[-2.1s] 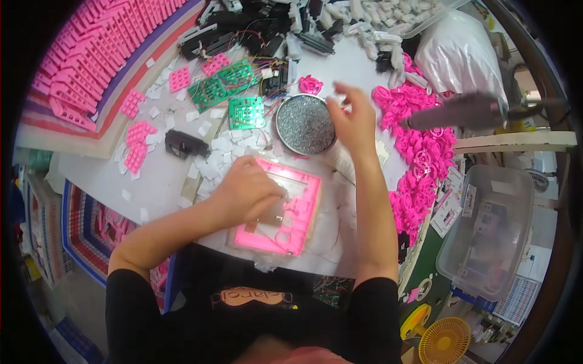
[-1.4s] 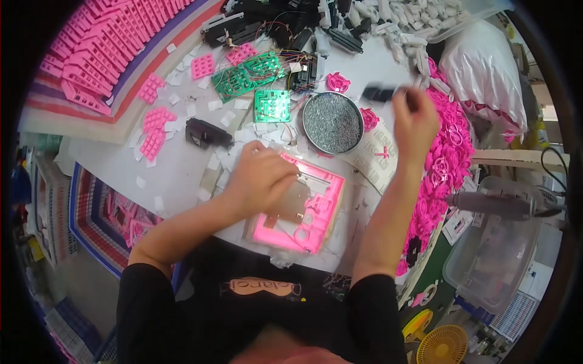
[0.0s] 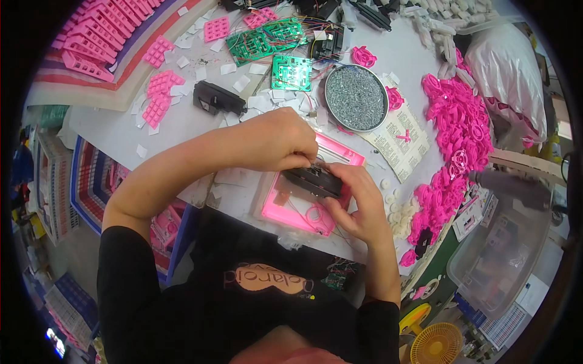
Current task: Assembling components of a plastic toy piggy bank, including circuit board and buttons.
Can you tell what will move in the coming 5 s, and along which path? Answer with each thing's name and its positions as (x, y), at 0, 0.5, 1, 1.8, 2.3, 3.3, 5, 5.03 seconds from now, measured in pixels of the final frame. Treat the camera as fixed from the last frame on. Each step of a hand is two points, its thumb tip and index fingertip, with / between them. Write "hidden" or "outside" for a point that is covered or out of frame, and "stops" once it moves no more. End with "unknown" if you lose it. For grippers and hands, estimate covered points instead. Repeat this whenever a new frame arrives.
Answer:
black plastic roller mechanism: (313, 180) (314, 183) (312, 187) (321, 180) (321, 180) (334, 187) (323, 184) (325, 185)
gray electric screwdriver: (515, 188) (515, 188) (515, 188) (492, 139) (481, 146) (446, 261) (501, 149) (501, 149)
left hand: (301, 168)/(301, 162) (297, 174)/(296, 170) (316, 172)/(312, 168) (347, 105)/(346, 104) (353, 105)/(349, 99) (321, 199)/(327, 189) (301, 192)/(304, 176) (302, 191)/(305, 175)
right hand: (330, 198)/(332, 168) (330, 203)/(321, 174) (328, 207)/(324, 174) (477, 131)/(487, 107) (448, 131)/(459, 97) (381, 248)/(416, 208) (328, 208)/(340, 165) (328, 205)/(338, 168)

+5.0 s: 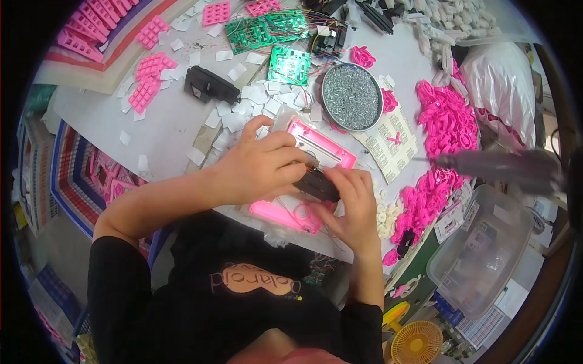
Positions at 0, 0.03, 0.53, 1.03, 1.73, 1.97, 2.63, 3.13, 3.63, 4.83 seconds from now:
pink panel with circuit board fitted: (301, 182) (301, 182) (301, 182) (301, 182) (301, 182) (301, 182) (301, 182) (301, 182) (120, 230) hidden
black plastic roller mechanism: (316, 183) (318, 184) (324, 151) (327, 151) (342, 160) (344, 161) (347, 163) (354, 167) (105, 205) hidden
gray electric screwdriver: (499, 167) (499, 167) (499, 167) (499, 167) (487, 153) (469, 200) (454, 200) (435, 172) (505, 161) (505, 161)
left hand: (290, 189)/(296, 173) (292, 189)/(297, 172) (292, 188)/(305, 142) (303, 169)/(310, 144) (357, 97)/(352, 95) (342, 159)/(342, 156) (318, 162)/(327, 148) (320, 165)/(337, 148) (99, 220)/(97, 192) (292, 228)/(309, 203)
right hand: (317, 207)/(334, 164) (317, 204)/(332, 168) (339, 145)/(344, 147) (332, 170)/(342, 150) (439, 178)/(464, 79) (443, 183)/(457, 144) (408, 169)/(422, 150) (359, 147)/(372, 127) (428, 141)/(433, 140) (322, 188)/(328, 189)

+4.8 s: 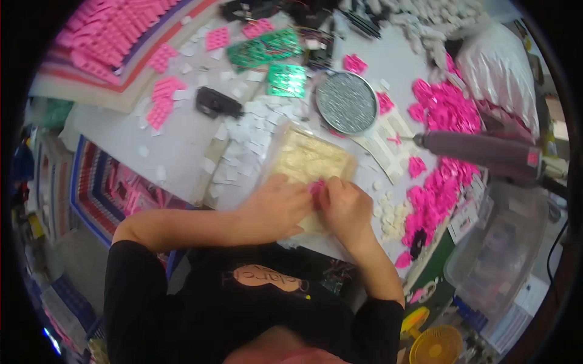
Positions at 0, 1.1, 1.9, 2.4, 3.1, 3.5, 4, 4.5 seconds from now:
pink panel frame with keypad holes: hidden hidden (262, 182) (302, 157) (346, 170) (319, 163) (310, 164) (293, 161)
cartoon-printed faceplate: hidden hidden hidden hidden (464, 235) (305, 170) (293, 163) (286, 167)
left hand: (300, 230)/(314, 205) (151, 32)/(133, 23) (173, 139)/(202, 115) (269, 166)/(264, 115) (312, 184)/(324, 167) (278, 165)/(294, 152) (293, 179)/(270, 121) (249, 113)/(260, 113)
right hand: (326, 190)/(331, 191) (327, 188)/(332, 186) (310, 197)/(319, 141) (372, 202)/(377, 182) (448, 246)/(461, 249) (333, 210)/(361, 167) (303, 203)/(319, 162) (303, 215)/(309, 172)

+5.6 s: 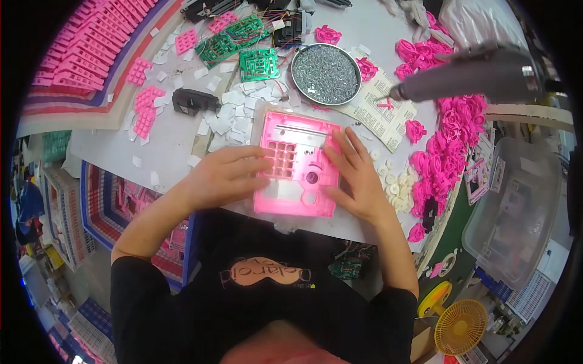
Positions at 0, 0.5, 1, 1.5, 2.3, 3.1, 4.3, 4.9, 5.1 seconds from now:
gray electric screwdriver: (469, 77) (469, 77) (469, 77) (469, 77) (469, 77) (427, 216) (450, 157) (463, 134) (470, 143)
small white plastic disc: hidden hidden (319, 191) (313, 175) (306, 175) stops
left hand: (251, 186)/(263, 178) (283, 207)/(301, 181) (309, 188)/(306, 191) (290, 191)/(296, 175) (324, 80)/(317, 81) (312, 194)/(312, 189) (227, 82)/(224, 78) (242, 62)/(241, 56) (154, 71)/(151, 70)
right hand: (325, 186)/(327, 147) (342, 172)/(355, 142) (330, 190)/(328, 180) (320, 174)/(324, 168) (341, 159)/(360, 144) (375, 236)/(391, 177) (416, 155)/(419, 121) (424, 117)/(442, 96) (435, 125)/(454, 108)

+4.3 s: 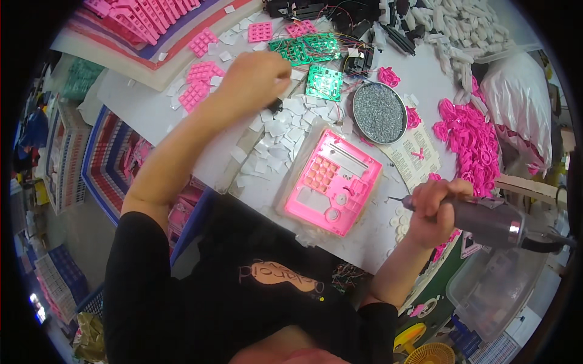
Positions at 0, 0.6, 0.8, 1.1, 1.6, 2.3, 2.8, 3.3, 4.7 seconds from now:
gray electric screwdriver: (471, 216) (482, 200) (483, 207) (482, 197) (497, 186) stops
pink button keypad: (200, 81) (200, 81) (200, 81) (199, 81) (199, 80) (256, 135) (320, 176) hidden (321, 174)
green circuit board with wires: (324, 82) (324, 82) (324, 82) (324, 82) (324, 82) (324, 82) (324, 82) (324, 82) (295, 89)
left hand: (292, 90)/(289, 84) (309, 75)/(309, 69) (221, 50)/(216, 47) (208, 78)/(200, 60) (204, 84)/(197, 65) (238, 134)/(248, 109) (281, 152)/(290, 118) (224, 55)/(220, 47) (294, 61)/(295, 50)
right hand: (445, 208)/(452, 182) (454, 178)/(471, 163) (459, 185)/(476, 174) (459, 176)/(475, 165) (453, 216)/(485, 224) (353, 205)/(372, 176) (329, 173)/(336, 167) (294, 224)/(315, 171) (320, 201)/(333, 159)

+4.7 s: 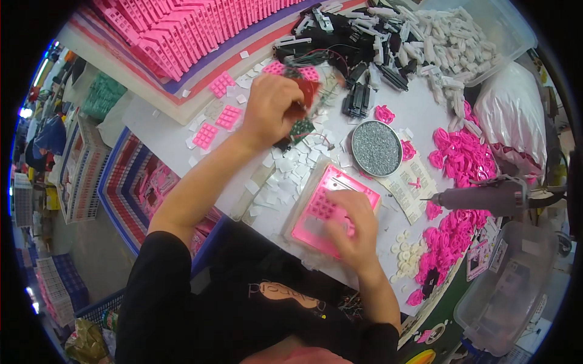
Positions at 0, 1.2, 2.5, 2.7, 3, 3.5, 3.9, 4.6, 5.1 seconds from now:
green circuit board with brown back: (304, 93) (215, 17) (273, 135) (287, 153) (307, 182) (317, 236) (323, 275) (333, 209) (328, 206)
green circuit board with wires: (301, 130) (312, 144) stops
left hand: (299, 105)/(298, 97) (213, 35)/(229, 31) (256, 132)/(282, 128) (275, 155)/(298, 142) (295, 188)/(311, 181) (305, 257)/(315, 252) (305, 269)/(316, 268) (285, 260)/(301, 239) (295, 209)/(301, 196)
right hand: (322, 226)/(332, 189) (373, 114)/(364, 114) (305, 206)/(299, 187) (331, 179)/(341, 149) (329, 203)/(325, 205) (369, 312)/(374, 277) (315, 299)/(311, 234) (336, 201)/(338, 196) (329, 201)/(343, 196)

